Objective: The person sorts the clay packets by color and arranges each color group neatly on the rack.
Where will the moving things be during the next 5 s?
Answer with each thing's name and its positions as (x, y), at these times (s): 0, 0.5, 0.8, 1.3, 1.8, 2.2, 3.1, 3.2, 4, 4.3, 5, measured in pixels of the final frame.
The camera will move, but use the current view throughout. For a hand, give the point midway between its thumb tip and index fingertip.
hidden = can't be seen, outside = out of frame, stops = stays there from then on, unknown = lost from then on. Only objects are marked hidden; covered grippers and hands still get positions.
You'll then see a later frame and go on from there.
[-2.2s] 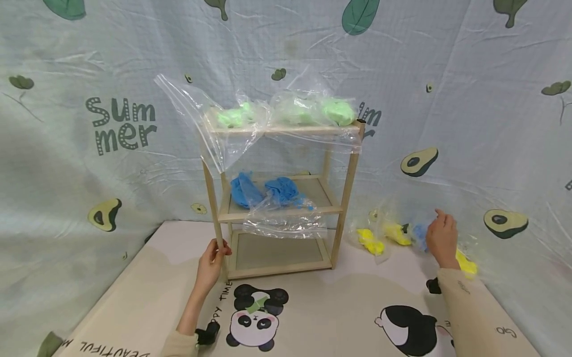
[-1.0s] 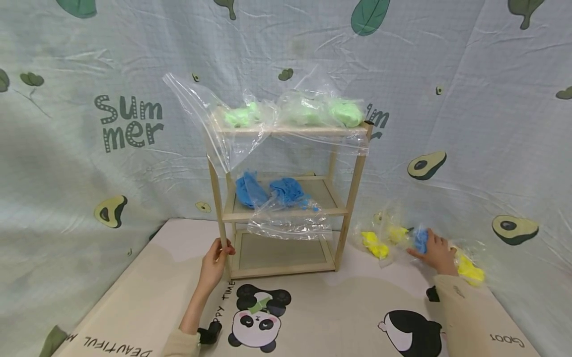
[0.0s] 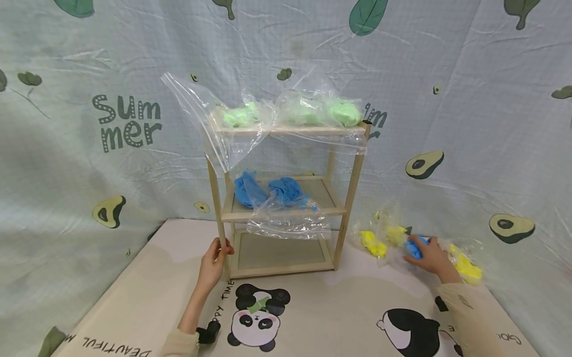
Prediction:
blue clay packet: (417, 247) (418, 251) (419, 251) (420, 249) (412, 248) (402, 244) (366, 218) (358, 212) (314, 166) (311, 161) (309, 180)
right hand: (402, 249) (404, 250) (406, 251) (405, 252) (396, 254) (386, 249) (353, 228) (346, 223) (303, 178) (300, 174) (301, 190)

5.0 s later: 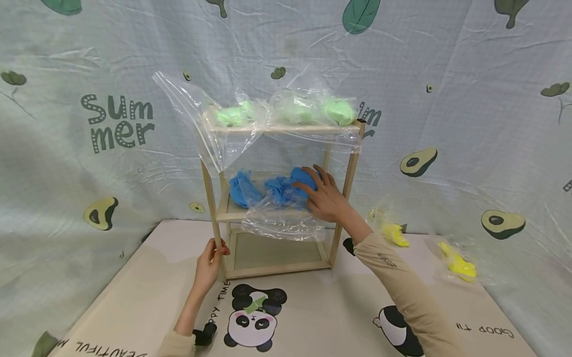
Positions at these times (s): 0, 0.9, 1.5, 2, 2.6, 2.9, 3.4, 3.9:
right hand: (296, 189) (296, 190) (304, 201) (352, 217) (376, 233) (382, 236) (391, 233) (390, 232)

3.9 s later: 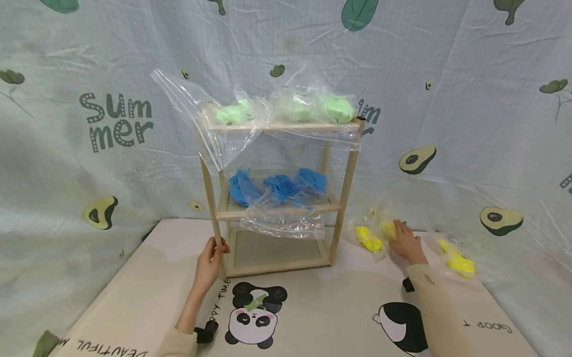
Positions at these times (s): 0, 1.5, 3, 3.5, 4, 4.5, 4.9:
yellow clay packet: (389, 230) (394, 246) (397, 261) (386, 271) (367, 278) (344, 274) (324, 268)
right hand: (389, 229) (390, 246) (389, 255) (377, 269) (357, 278) (335, 273) (317, 268)

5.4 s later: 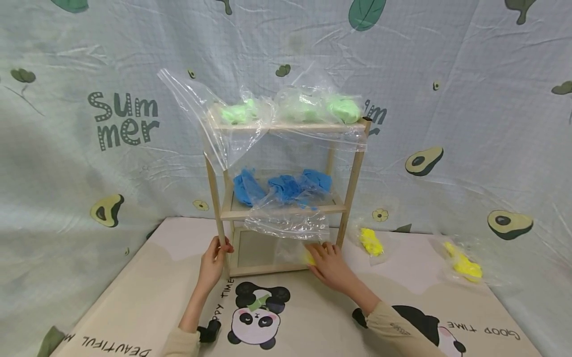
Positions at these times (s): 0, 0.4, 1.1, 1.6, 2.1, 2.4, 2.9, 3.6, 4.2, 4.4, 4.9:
yellow clay packet: (311, 257) (304, 252) (305, 258) (304, 256) (284, 253) (270, 252) (258, 248) stops
right hand: (302, 255) (295, 249) (300, 260) (301, 260) (277, 261) (264, 261) (248, 263) (263, 262) (291, 269) (309, 271) (351, 264)

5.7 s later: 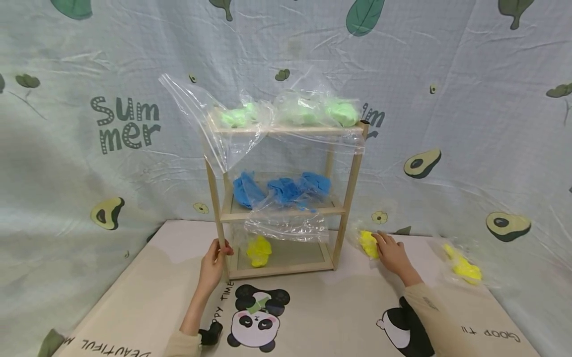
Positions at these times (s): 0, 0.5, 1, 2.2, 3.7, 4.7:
yellow clay packet: (369, 244) (369, 244) (368, 244) (367, 257) (354, 278) (315, 268)
right hand: (370, 240) (364, 243) (362, 249) (362, 261) (350, 288) (311, 277)

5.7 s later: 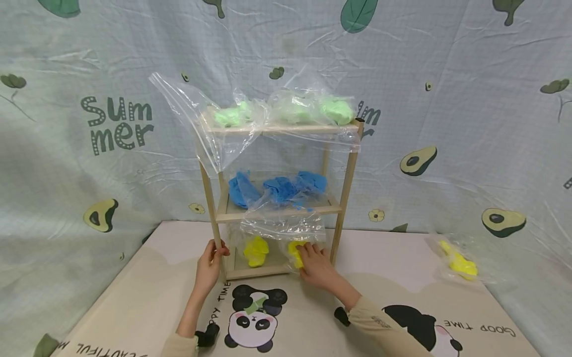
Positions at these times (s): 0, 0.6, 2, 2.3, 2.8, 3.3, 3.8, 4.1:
yellow clay packet: (298, 253) (296, 253) (295, 253) (292, 253) (284, 250) (279, 248) stops
right hand: (296, 257) (293, 258) (298, 274) (292, 272) (282, 270) (277, 267) (278, 268) (286, 269)

